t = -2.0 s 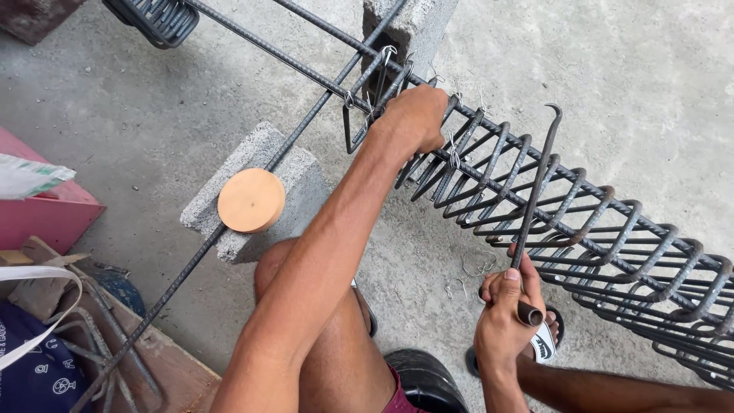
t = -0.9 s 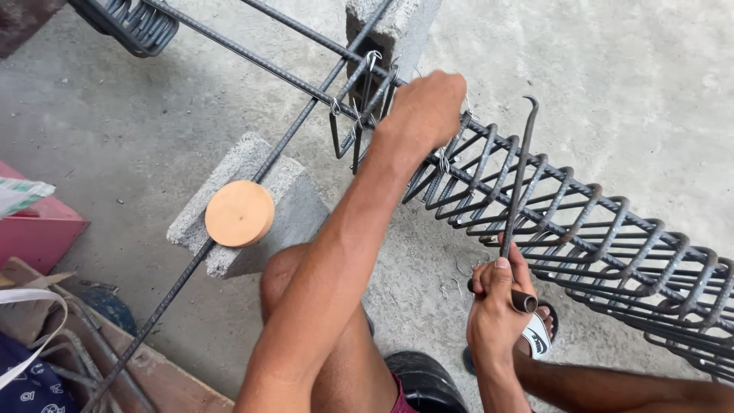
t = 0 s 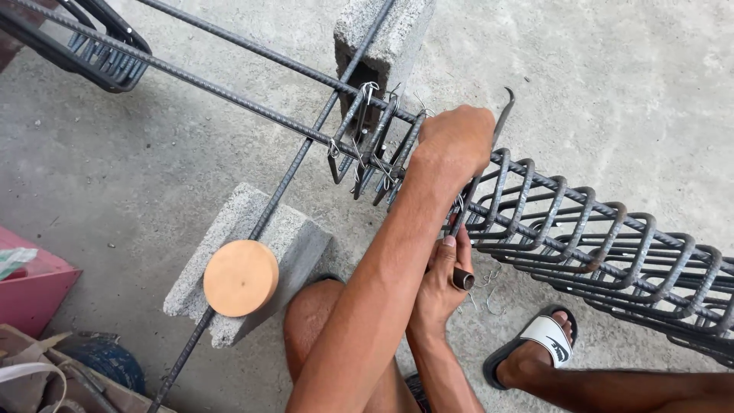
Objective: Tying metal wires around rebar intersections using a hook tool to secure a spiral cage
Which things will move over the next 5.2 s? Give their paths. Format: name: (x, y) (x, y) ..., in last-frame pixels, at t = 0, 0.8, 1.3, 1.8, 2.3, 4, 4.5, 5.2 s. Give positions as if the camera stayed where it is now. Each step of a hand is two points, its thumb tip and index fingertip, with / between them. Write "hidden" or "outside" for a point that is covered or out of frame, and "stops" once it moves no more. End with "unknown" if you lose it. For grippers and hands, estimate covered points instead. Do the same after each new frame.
metal rebar tying hook: (475, 186) (485, 190) (477, 195) (472, 191) (479, 197) hidden hidden outside
left hand: (468, 151)/(473, 149) (471, 162)/(470, 157) (459, 164)/(459, 158) (462, 163)/(462, 161) (461, 158)/(458, 157) (426, 173)/(399, 176) (535, 151)/(501, 152) (498, 330)/(478, 319)
right hand: (450, 239)/(454, 219) (473, 249)/(475, 227) (458, 247)/(461, 226) (450, 245)/(456, 226) (460, 254)/(463, 232) unknown

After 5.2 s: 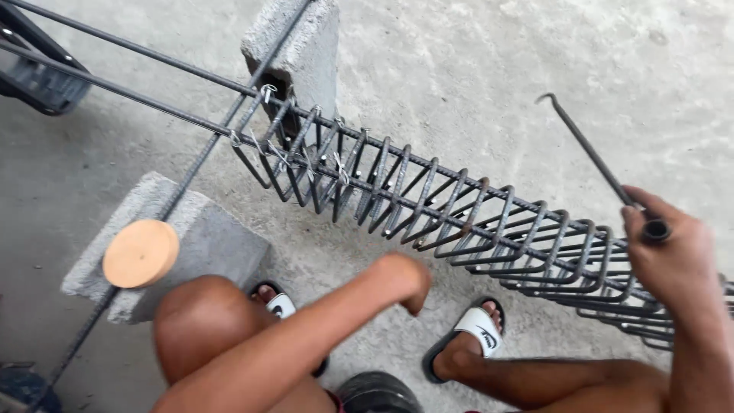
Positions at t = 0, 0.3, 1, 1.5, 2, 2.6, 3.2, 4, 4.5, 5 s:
metal rebar tying hook: (602, 168) (630, 175) (608, 174) (651, 169) (649, 168) (648, 168) (591, 135) (597, 136) (606, 131) (590, 138)
thin silver tie wire: hidden hidden hidden hidden hidden (532, 190) (535, 172) (525, 174) (538, 172) (548, 181)
left hand: (413, 312)/(396, 303) (411, 316)/(409, 316) (409, 309)/(416, 305) (406, 311)/(408, 308) (474, 254)/(466, 256) (533, 163)/(537, 174) (507, 131)/(509, 136) (499, 143)/(506, 139) (534, 131)/(539, 141) (551, 163)/(515, 194)
right hand: (635, 218)/(634, 199) (660, 223)/(657, 202) (639, 225)/(634, 206) (679, 232)/(665, 212) unknown

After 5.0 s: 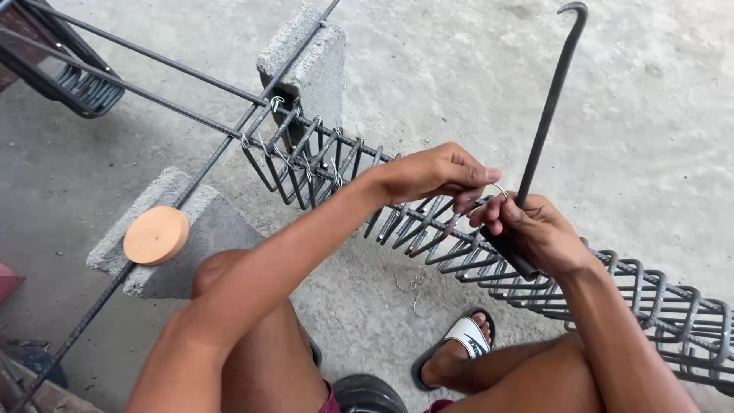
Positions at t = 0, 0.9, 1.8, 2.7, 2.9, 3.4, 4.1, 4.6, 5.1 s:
metal rebar tying hook: (538, 146) (499, 160) (527, 154) (557, 142) (549, 151) (528, 162) (527, 155) (512, 156) (500, 162)
thin silver tie wire: (500, 190) (484, 201) (481, 194) (494, 178) (490, 189) (482, 203) (486, 194) (479, 197) (475, 199)
left hand: (497, 173)/(468, 205) (469, 202)/(432, 217) (468, 193)/(444, 213) (473, 169)/(462, 216) (466, 178)/(438, 213) (463, 202)/(422, 224) (473, 194)/(469, 226) (471, 192)/(446, 227) (461, 192)/(428, 215)
right hand: (510, 200)/(490, 216) (488, 206)/(488, 231) (498, 205)/(490, 220) (521, 187)/(508, 203) (517, 196)/(506, 210) (507, 211)/(498, 226) (503, 202)/(493, 213) (493, 197)/(488, 220) (487, 200)/(482, 221)

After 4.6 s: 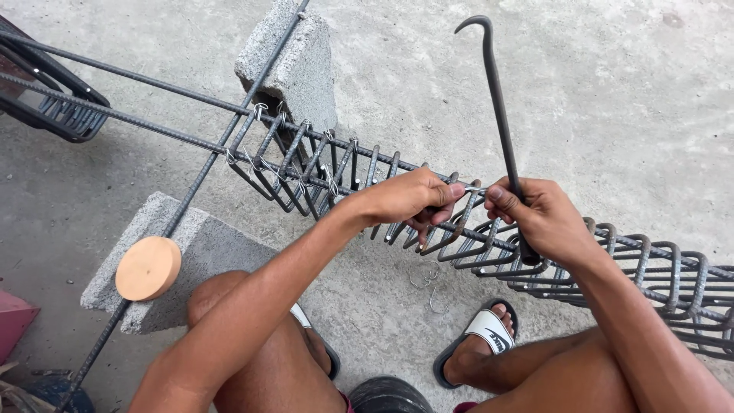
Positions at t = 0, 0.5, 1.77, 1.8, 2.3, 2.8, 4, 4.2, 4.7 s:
metal rebar tying hook: (506, 142) (493, 149) (470, 181) (470, 182) (479, 174) (494, 156) (510, 161) (500, 166) (524, 137)
thin silver tie wire: (474, 189) (470, 191) (471, 232) (471, 232) (475, 223) (475, 209) (478, 194) (481, 202) (474, 182)
left hand: (464, 185)/(441, 224) (454, 186)/(422, 213) (464, 231)/(428, 253) (464, 231)/(427, 253) (464, 223)/(429, 245) (472, 202)/(430, 233) (462, 190)/(440, 213) (468, 198)/(452, 222) (451, 161)/(436, 197)
right hand: (489, 188)/(486, 212) (483, 191)/(480, 214) (481, 225)/(489, 252) (481, 226)/(490, 253) (487, 218)/(475, 238) (491, 209)/(481, 226) (499, 197)/(496, 222) (495, 202)/(492, 223) (509, 186)/(502, 205)

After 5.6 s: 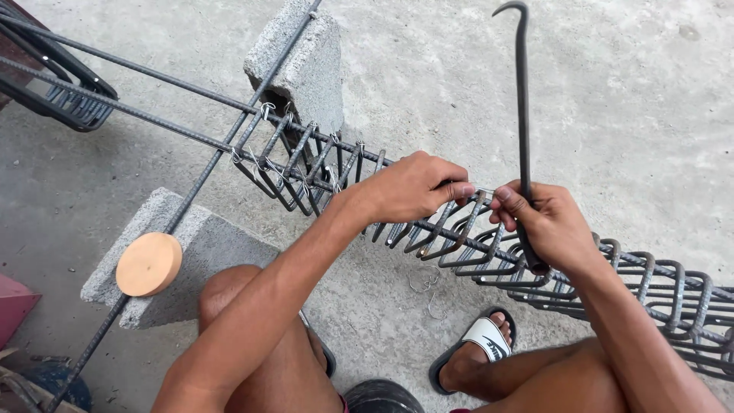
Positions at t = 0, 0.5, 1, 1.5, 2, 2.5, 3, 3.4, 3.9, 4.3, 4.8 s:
metal rebar tying hook: (524, 140) (515, 136) (543, 131) (576, 129) (620, 135) (501, 176) (504, 159) (483, 155) (470, 192) (474, 193) (465, 194)
thin silver tie wire: (484, 190) (480, 181) (478, 174) (445, 106) (429, 121) (475, 231) (461, 199) (429, 183) (416, 199) (428, 205) (418, 202)
left hand: (468, 187)/(460, 205) (463, 174)/(450, 177) (464, 165)/(448, 180) (417, 112)/(414, 147) (391, 103)/(384, 141) (448, 222)/(442, 231) (442, 188)/(414, 194) (412, 168)/(395, 174) (378, 158)/(372, 161) (393, 194)/(391, 186) (388, 193)/(381, 184)
right hand: (496, 190)/(491, 215) (488, 186)/(482, 209) (494, 182)/(480, 200) (537, 176)/(507, 179) (577, 177)/(541, 180) (500, 222)/(477, 242) (484, 210)/(476, 235) (455, 204)/(445, 225) (448, 227)/(437, 245) (451, 229)/(439, 246) (441, 227)/(428, 242)

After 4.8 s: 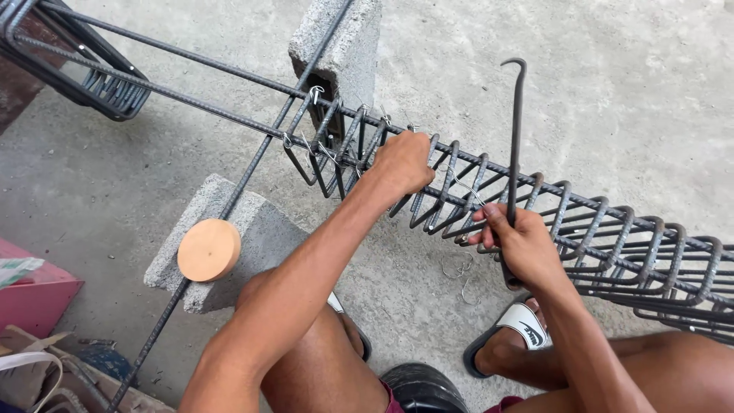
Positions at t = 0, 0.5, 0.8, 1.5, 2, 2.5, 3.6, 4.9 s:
metal rebar tying hook: (514, 172) (481, 156) (471, 150) (459, 134) (457, 133) (459, 132) (461, 138) (462, 109)
thin silver tie wire: (459, 181) (444, 172) (440, 168) (447, 159) (445, 163) (444, 155) (440, 158) (444, 141)
left hand: (425, 174)/(417, 165) (423, 120)/(414, 124) (426, 111)/(424, 117) (425, 117)/(424, 118) (427, 121)/(420, 127) (426, 124)/(420, 133) (420, 127)/(419, 134) (434, 129)/(440, 123)
right hand: (487, 205)/(473, 221) (461, 182)/(446, 192) (451, 178)/(436, 184) (460, 167)/(454, 184) (459, 179)/(458, 176) (459, 169)/(459, 176) (462, 172)/(460, 188) (458, 144)/(457, 154)

